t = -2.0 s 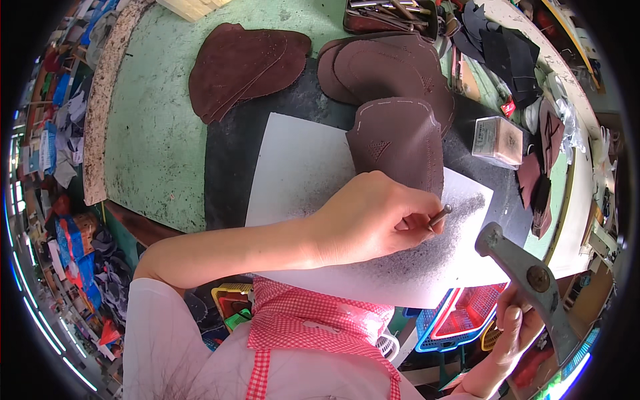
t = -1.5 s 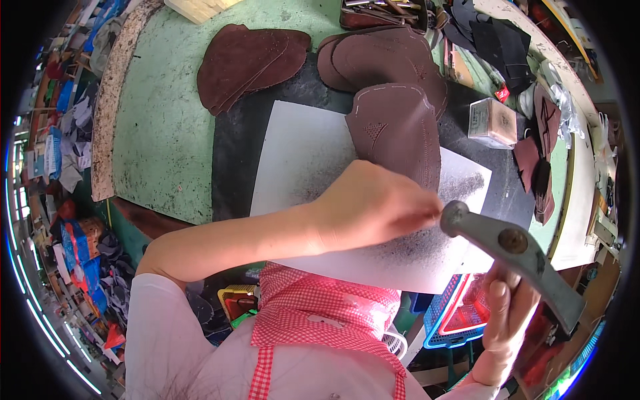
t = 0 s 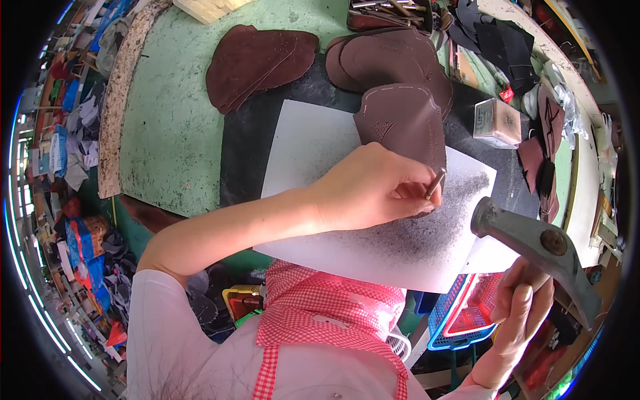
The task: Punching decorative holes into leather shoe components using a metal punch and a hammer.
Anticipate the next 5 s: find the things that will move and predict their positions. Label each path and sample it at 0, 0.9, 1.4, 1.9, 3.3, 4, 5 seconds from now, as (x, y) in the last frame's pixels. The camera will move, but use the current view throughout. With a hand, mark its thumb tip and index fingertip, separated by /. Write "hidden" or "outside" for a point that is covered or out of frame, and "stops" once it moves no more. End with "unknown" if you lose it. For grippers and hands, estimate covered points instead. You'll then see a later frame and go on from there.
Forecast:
steel hammer with wooden handle: (547, 248) (566, 293) (569, 290) (563, 293) (504, 182) (505, 267) (581, 285)
thin metal hole punch: (435, 185) (435, 217) (423, 209) (428, 215) (348, 152) (488, 116) (452, 198)
brown leather shoe piece: (403, 142) (407, 143) (404, 144) (408, 146) (392, 186) stops
left hand: (422, 208)/(427, 202) (419, 223)/(430, 213) (414, 221)/(419, 212) (407, 221)/(414, 206) (342, 178)/(344, 170) (497, 133)/(495, 133) (447, 210)/(450, 199)
right hand: (529, 283)/(512, 271) (529, 307)/(542, 274) (527, 303)/(512, 290) (490, 311)/(499, 278) (479, 208)/(491, 188) (490, 288)/(495, 285) (530, 302)/(521, 302)

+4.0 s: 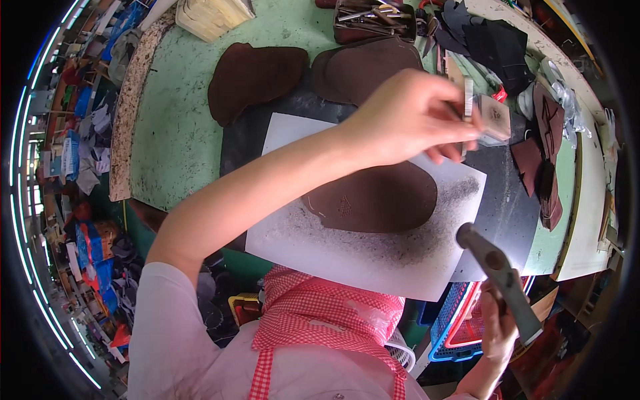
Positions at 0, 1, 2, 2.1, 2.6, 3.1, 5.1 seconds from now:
steel hammer with wooden handle: (498, 272) (578, 289) (548, 251) (571, 280) (541, 284) (511, 239) (576, 266)
thin metal hole punch: (467, 115) (435, 201) (424, 196) (430, 208) (431, 228) (406, 208) (394, 197)
left hand: (476, 131)/(477, 132) (429, 214)/(432, 202) (415, 215)/(424, 204) (415, 219)/(424, 209) (410, 225)/(419, 217) (399, 219)/(402, 208) (380, 223)/(385, 213)
right hand: (482, 294)/(489, 291) (519, 308)/(511, 308) (526, 287)/(516, 259) (524, 300)/(510, 283) (509, 309)/(506, 296) (505, 277)/(494, 258) (501, 324)/(484, 297)

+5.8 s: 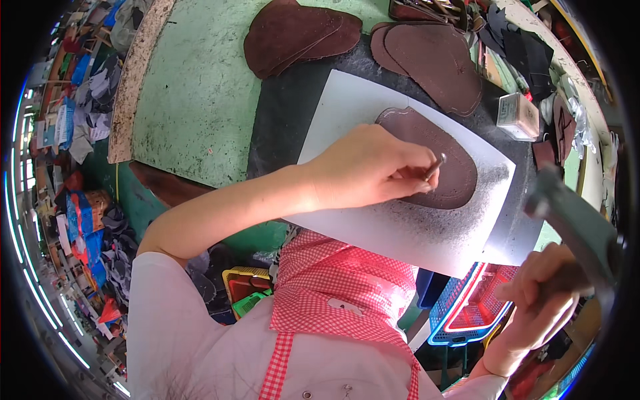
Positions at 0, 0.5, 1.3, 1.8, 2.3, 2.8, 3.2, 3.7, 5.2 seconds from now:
steel hammer with wooden handle: (588, 240) (546, 246) (510, 218) (527, 200) (582, 207) (580, 208) (508, 201) (473, 218) (553, 238)
thin metal hole punch: (433, 169) (422, 198) (414, 176) (408, 161) (403, 158) (401, 162) (394, 137) (531, 98) (464, 178)
left hand: (420, 192)/(425, 181) (412, 194)/(415, 182) (397, 192)/(405, 181) (390, 182)/(394, 173) (388, 179)/(390, 171) (381, 180)/(388, 172) (392, 157)/(391, 155) (528, 109)/(530, 101) (457, 200)/(460, 192)
right hand: (534, 289)/(520, 270) (499, 260)/(489, 251) (478, 272)/(476, 266) (510, 249)/(493, 236) (558, 267)/(525, 252) (522, 276)/(504, 252) (497, 233)/(496, 202) (468, 241)/(464, 237) (531, 279)/(542, 244)

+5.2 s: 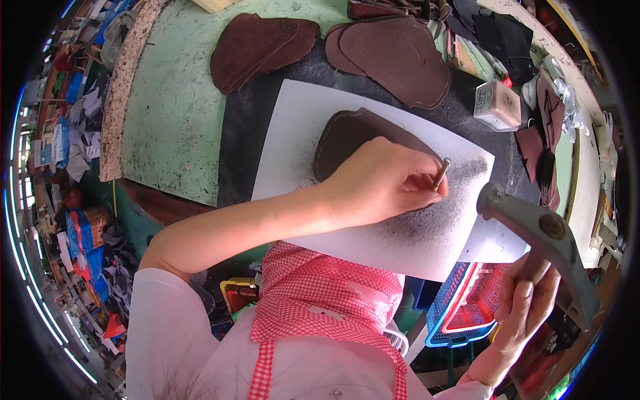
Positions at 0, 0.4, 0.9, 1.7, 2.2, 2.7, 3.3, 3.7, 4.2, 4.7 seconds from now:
steel hammer with wooden handle: (547, 235) (513, 236) (573, 261) (565, 248) (584, 287) (594, 290) (478, 216) (457, 227) (465, 222) (466, 226)
thin metal hole punch: (440, 175) (433, 198) (442, 187) (425, 178) (432, 195) (418, 179) (413, 161) (523, 109) (382, 104) (404, 179)
left hand: (433, 199)/(436, 191) (428, 207)/(434, 198) (427, 209)/(434, 199) (420, 207)/(424, 195) (408, 209)/(415, 200) (409, 200)/(413, 195) (412, 182)/(411, 177) (522, 115)/(518, 107) (396, 122)/(400, 122) (400, 204)/(405, 195)
right hand: (522, 284)/(535, 242) (505, 284)/(516, 249) (531, 308)/(528, 281) (533, 293)/(529, 266) (496, 324)/(497, 288) (545, 326)/(520, 312) (474, 255)/(472, 225) (454, 262)/(457, 241) (464, 253)/(464, 238) (458, 253)/(454, 236)

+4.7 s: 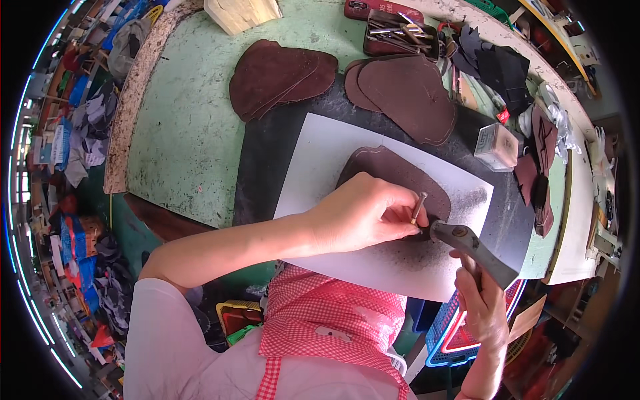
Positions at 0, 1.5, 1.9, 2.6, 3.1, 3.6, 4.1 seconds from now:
steel hammer with wooden handle: (470, 250) (477, 274) (537, 320) (549, 287) (547, 307) (473, 249) (527, 311)
thin metal hole punch: (417, 209) hidden (428, 240) (409, 213) (415, 225) (407, 230) (398, 235)
left hand: (413, 232)/(417, 224) (404, 243)/(415, 229) (404, 240)/(413, 231) (396, 236)/(402, 224) (396, 240)/(399, 229) (380, 234)/(387, 225) (377, 235)/(382, 225)
right hand: (462, 274)/(458, 259) (469, 313)/(477, 304) (493, 324)/(495, 317) (520, 323)/(505, 291) (481, 337)/(476, 328) (465, 292)/(465, 285) (497, 307)/(484, 294)

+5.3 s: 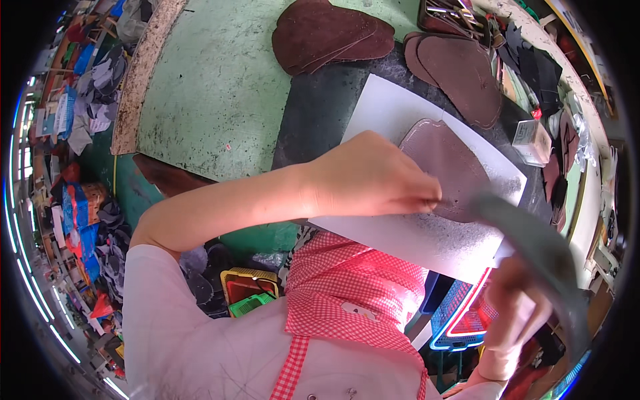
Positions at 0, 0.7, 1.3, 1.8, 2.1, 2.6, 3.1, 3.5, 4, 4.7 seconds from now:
steel hammer with wooden handle: (540, 255) (542, 271) (487, 243) (500, 215) (495, 217) (495, 217) (495, 217) (495, 217) (537, 230) (518, 242)
thin metal hole punch: (440, 203) (430, 205) (447, 164) (458, 135) (340, 12) (326, 13) (474, 72) (549, 129) (452, 87) (480, 140)
brown leather shoe piece: (443, 170) (443, 170) (443, 170) (443, 183) (366, 57) (346, 44) (337, 39) stops
brown leather shoe piece: (464, 78) (464, 78) (464, 78) (464, 78) (464, 78) (456, 79) (458, 155) (465, 168) stops
left hand: (416, 208)/(423, 194) (408, 204)/(413, 196) (410, 203)/(412, 190) (436, 149)/(429, 129) (356, 49)/(338, 38) (340, 32)/(315, 27) (469, 83)/(458, 81) (554, 134)/(548, 126) (458, 97)/(460, 97) (489, 157)/(490, 152)
right hand: (512, 282)/(502, 263) (526, 300)/(510, 276) (498, 276)/(491, 256) (496, 235)/(510, 222) (512, 216)/(521, 203) (463, 116)/(475, 96) (478, 223)/(485, 209) (481, 248)/(504, 225) (519, 247)/(521, 227) (507, 260)/(509, 247)

